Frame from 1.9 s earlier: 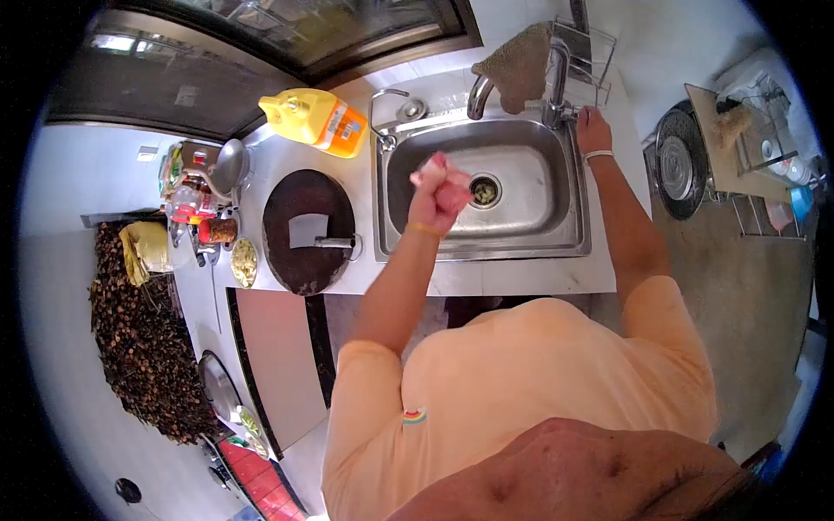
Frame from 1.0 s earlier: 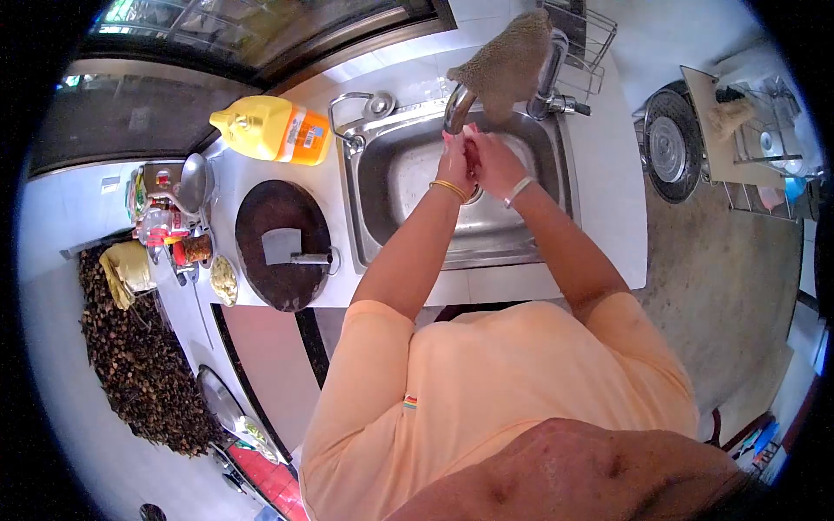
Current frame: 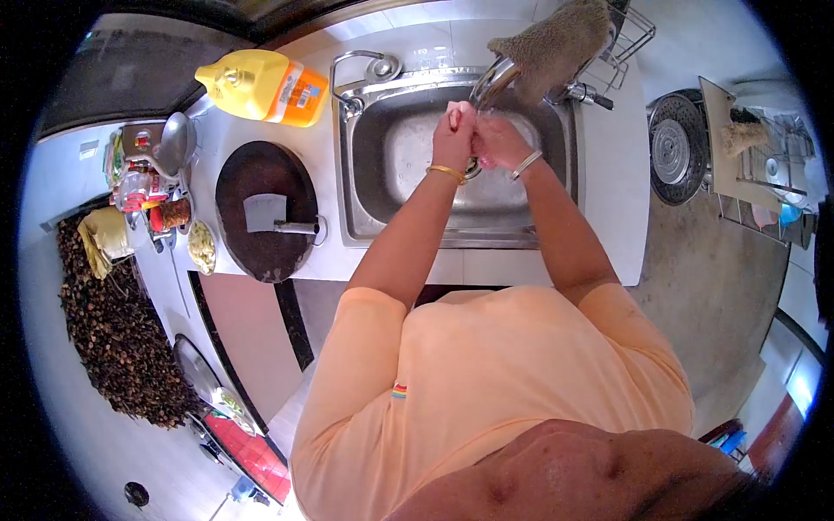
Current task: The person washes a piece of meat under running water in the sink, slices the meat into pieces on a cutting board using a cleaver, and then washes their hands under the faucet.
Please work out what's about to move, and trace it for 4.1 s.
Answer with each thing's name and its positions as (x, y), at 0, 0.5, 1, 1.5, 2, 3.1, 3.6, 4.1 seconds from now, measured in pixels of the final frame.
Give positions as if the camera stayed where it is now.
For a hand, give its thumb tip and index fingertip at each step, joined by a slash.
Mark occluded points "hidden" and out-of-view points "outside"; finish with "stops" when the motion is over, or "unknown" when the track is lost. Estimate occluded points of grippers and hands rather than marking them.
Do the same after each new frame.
pale fatty pork: (459, 113) (470, 125) (494, 131) (443, 148) (482, 124) (439, 170) (344, 187) (219, 205)
pink lean pork piece: (480, 133) (506, 125) (509, 130) (448, 124) (498, 141) hidden hidden (233, 197)
left hand: (468, 115)/(472, 111) (456, 112)/(460, 113) (481, 113)/(473, 114) (423, 123)/(441, 113) (475, 103)/(482, 98) (447, 188)/(434, 179) (357, 204)/(352, 196) (226, 212)/(216, 207)
right hand: (466, 128)/(464, 140) (511, 112)/(505, 114) (492, 124)/(490, 116) (443, 125)/(442, 117) (560, 118)/(575, 112) (499, 185)/(500, 169) (420, 202)/(420, 184) (280, 241)/(269, 228)

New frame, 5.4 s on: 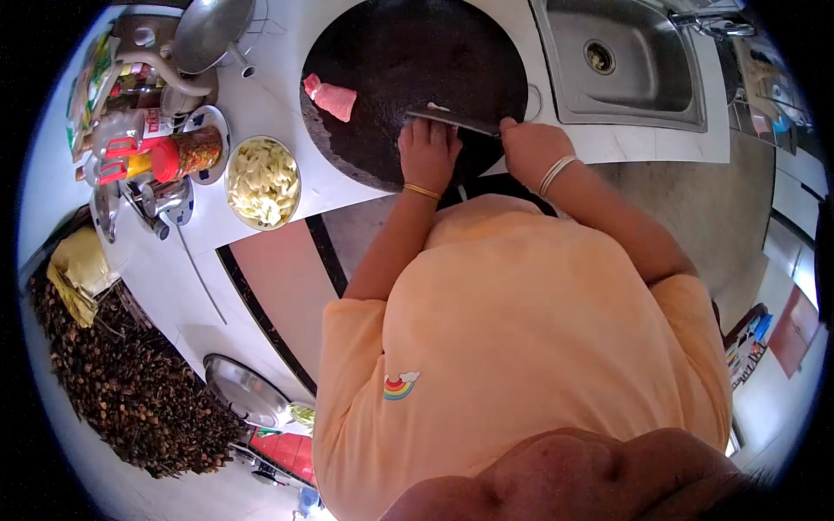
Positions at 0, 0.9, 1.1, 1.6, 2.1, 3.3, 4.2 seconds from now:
steel cleaver: (453, 120) (427, 116) (426, 103) (429, 111) (415, 120) (413, 83) (421, 117)
left hand: (455, 133)/(442, 109) (453, 139)/(444, 120) (450, 138)/(436, 117) (453, 134)/(440, 110) (453, 137)/(435, 120) (447, 137)/(432, 128) (445, 138)/(428, 127)
right hand: (515, 148)/(516, 138) (482, 129)/(483, 122) (487, 124)/(488, 115) (477, 125)/(478, 115) (473, 127)/(472, 118) (466, 113)/(471, 105) (475, 128)/(478, 119)

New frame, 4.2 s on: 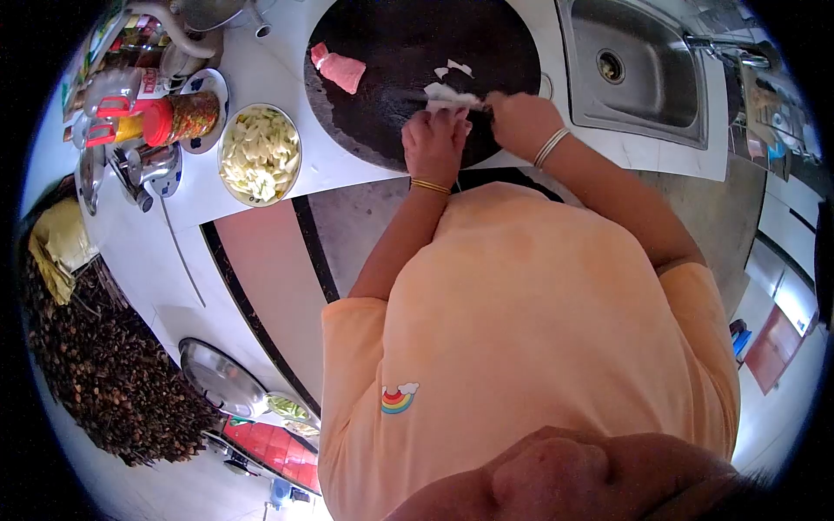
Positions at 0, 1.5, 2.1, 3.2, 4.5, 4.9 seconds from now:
pale fatty pork: (450, 109) (446, 116) (450, 113) (444, 117) (445, 125) (442, 126)
steel cleaver: (440, 100) (438, 32) (434, 121) (458, 85) (423, 119) (426, 126)
left hand: (463, 125)/(448, 112) (455, 131)/(441, 117) (454, 135)/(443, 122) (453, 133)/(438, 119) (445, 133)/(431, 125) (444, 132)/(430, 126)
right hand: (499, 117)/(502, 110) (481, 75)/(497, 60) (501, 134)/(501, 126) (520, 112)/(521, 104) (489, 132)/(489, 124) (498, 138)/(498, 129)

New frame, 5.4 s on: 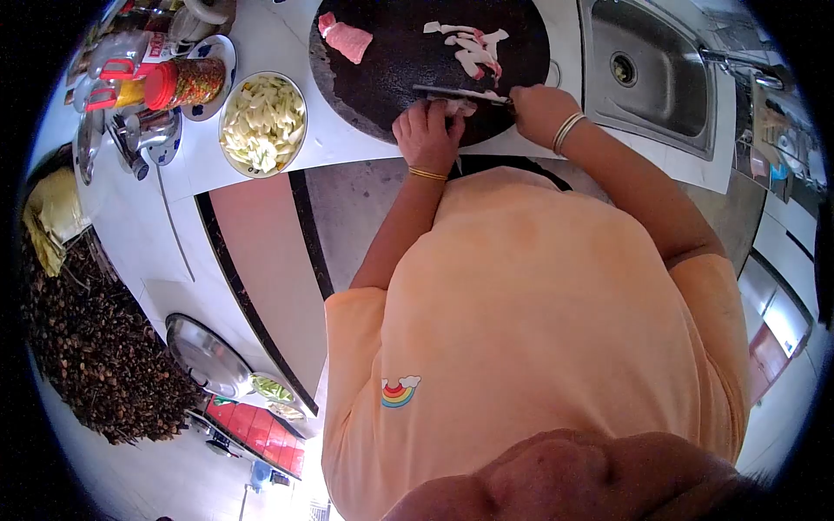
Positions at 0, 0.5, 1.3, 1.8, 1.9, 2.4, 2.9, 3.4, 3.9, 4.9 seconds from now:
pale fatty pork: (455, 107) (446, 107) (449, 109) (444, 106) (443, 105) (433, 102) (444, 102) (440, 105) stops
steel cleaver: (459, 92) (436, 103) (459, 109) (462, 84) (444, 92) (410, 104) (438, 77) (426, 90) (440, 104) (438, 102)
left hand: (455, 114)/(441, 104) (458, 116)/(439, 110) (445, 115)/(438, 110) (436, 115)/(435, 107) (435, 114)/(434, 108) stops
right hand: (522, 113)/(521, 107) (508, 123)/(504, 116) (522, 129)/(519, 118) (528, 109)/(528, 105) (518, 111)/(518, 106) (480, 113)/(474, 103) (512, 105)/(512, 98) (507, 112)/(506, 102) (514, 117)/(510, 111) (516, 116)/(512, 110)

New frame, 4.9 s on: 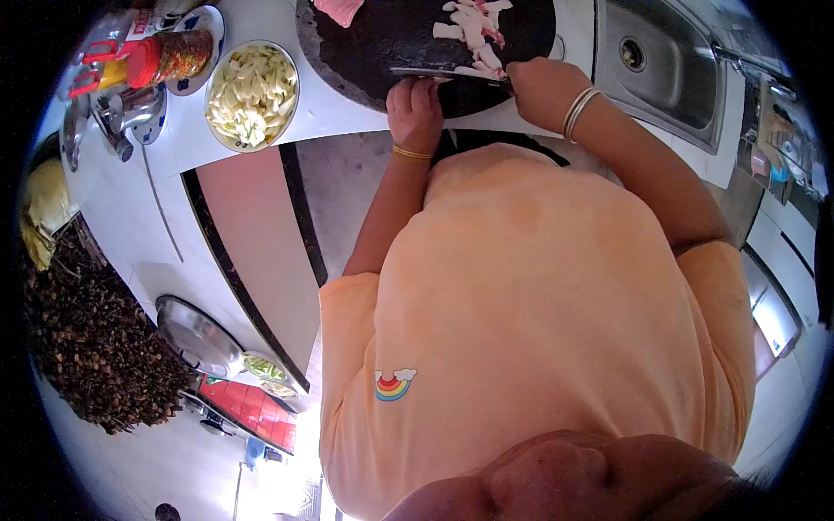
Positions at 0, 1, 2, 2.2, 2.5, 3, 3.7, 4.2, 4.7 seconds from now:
pale fatty pork: (438, 78) (433, 77) (433, 79) (431, 79) (430, 79) (459, 64) (445, 62) (449, 53) (446, 13)
steel cleaver: (443, 73) (430, 67) (409, 62) (405, 62) (394, 64) (485, 13) (449, 38) (482, 14) (563, 7)
left hand: (432, 85)/(428, 80) (424, 87)/(425, 79) (426, 84)/(422, 77) (426, 84)/(422, 79) (426, 89)/(423, 81) (434, 77)/(435, 65) (422, 75)/(421, 68) (411, 51)/(409, 32) (475, 73)/(466, 48)
right hand: (528, 92)/(523, 85) (502, 78)/(511, 71) (482, 81)/(491, 73) (475, 82)/(486, 75) (456, 84)/(469, 79) (490, 54)/(504, 66) (473, 85)/(491, 94) (492, 61)/(499, 63) (543, 51)/(549, 67)

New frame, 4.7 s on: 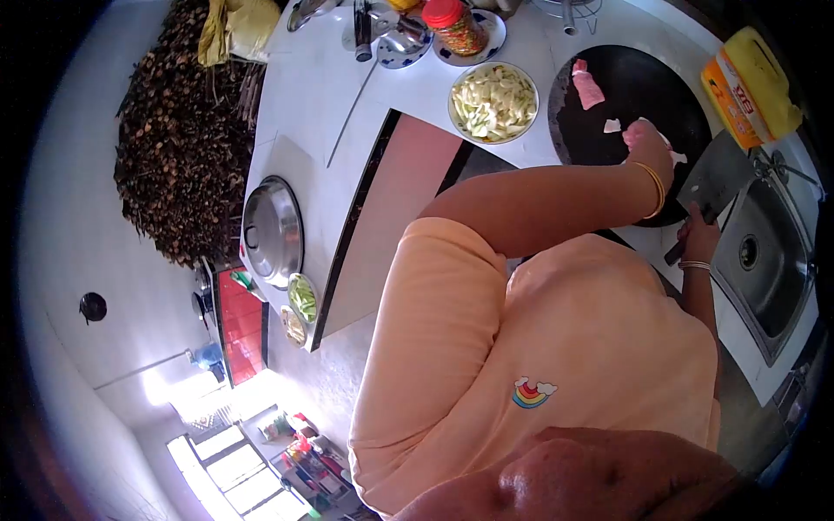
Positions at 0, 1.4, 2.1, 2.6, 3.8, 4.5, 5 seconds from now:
pale fatty pork: (652, 141) (659, 173) (649, 170) (670, 171) (683, 163) (699, 150) (699, 150)
pink lean pork piece: (588, 86) (588, 86) (588, 86) (588, 86) (588, 86) (594, 81) (622, 132)
steel cleaver: (717, 175) (703, 175) (668, 150) (703, 158) (658, 177) (651, 166) (703, 163)
left hand: (651, 187)/(652, 170) (638, 162)/(638, 153) (617, 151)/(621, 135) (645, 181)/(652, 165) (617, 129)/(613, 121) (600, 92)/(563, 82) (615, 140)/(603, 120)
right hand: (693, 200)/(691, 214) (688, 211)/(685, 216) (675, 194)/(683, 187) (697, 191)/(703, 188) (682, 226)/(685, 214) (670, 209)/(675, 203) (695, 206)/(700, 201)

